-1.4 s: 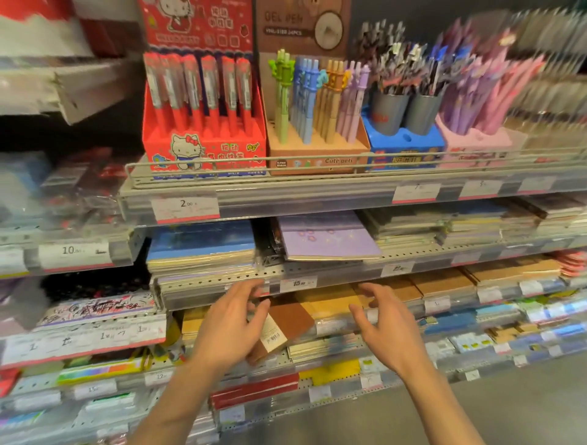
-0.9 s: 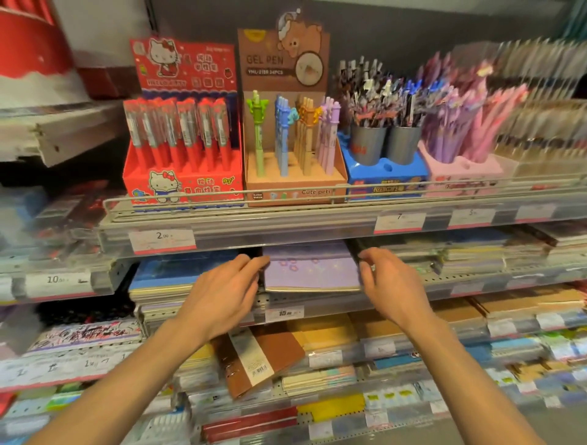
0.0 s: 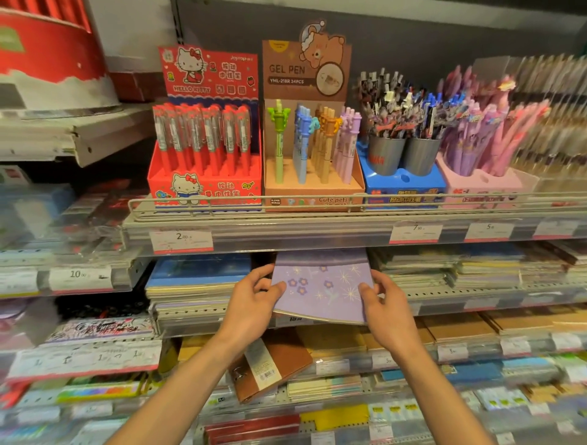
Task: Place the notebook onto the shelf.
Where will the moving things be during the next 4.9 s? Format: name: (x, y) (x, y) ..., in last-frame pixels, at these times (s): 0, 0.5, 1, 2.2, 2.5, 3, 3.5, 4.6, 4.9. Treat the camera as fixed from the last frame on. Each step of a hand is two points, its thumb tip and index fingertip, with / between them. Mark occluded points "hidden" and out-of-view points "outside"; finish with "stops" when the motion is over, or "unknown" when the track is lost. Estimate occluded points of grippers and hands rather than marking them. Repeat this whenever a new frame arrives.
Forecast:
purple floral notebook: (322, 284) (225, 289) (196, 291) (198, 271) stops
brown ring-binder notebook: (269, 361) (269, 361) (269, 361) (269, 361) (269, 361) (269, 361) (262, 360) (275, 384) (293, 405)
left hand: (281, 283)/(276, 263) (175, 296)/(170, 276) (160, 335)/(155, 304) (179, 298)/(179, 276) (170, 317)/(170, 292) (193, 367)/(188, 343) (225, 355)/(216, 345) (244, 376)/(234, 366) (261, 407)/(250, 388)
right hand: (362, 283)/(366, 269) (267, 278)/(273, 263) (231, 293)/(244, 276) (223, 291)/(229, 264) (228, 308)/(239, 276) (284, 349)/(296, 335) (291, 336)/(297, 336) (299, 360)/(314, 363) (320, 395)/(329, 405)

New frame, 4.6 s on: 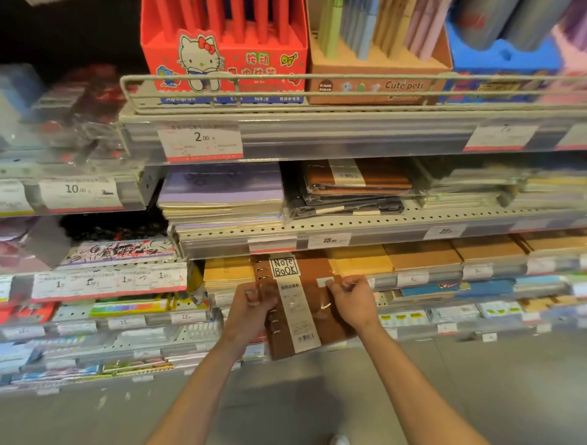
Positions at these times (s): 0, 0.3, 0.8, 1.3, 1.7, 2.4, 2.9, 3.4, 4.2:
brown ring-binder notebook: (303, 301) (320, 324) (367, 326) (391, 258) (399, 223) (395, 207) (409, 197) (390, 176) (387, 169)
left hand: (276, 295)/(264, 286) (295, 322)/(283, 306) (333, 321)/(323, 302) (340, 234)/(325, 217) (356, 216)/(320, 173) (367, 255)/(352, 215) (365, 235)/(350, 199) (347, 199)/(343, 173) (343, 188)/(334, 166)
right hand: (330, 281)/(345, 283) (352, 312)/(359, 320) (406, 322)/(420, 319) (429, 232)/(431, 242) (425, 187)/(420, 196) (409, 192)/(425, 178) (418, 246)/(405, 201) (396, 201)/(393, 174) (390, 195)/(395, 163)

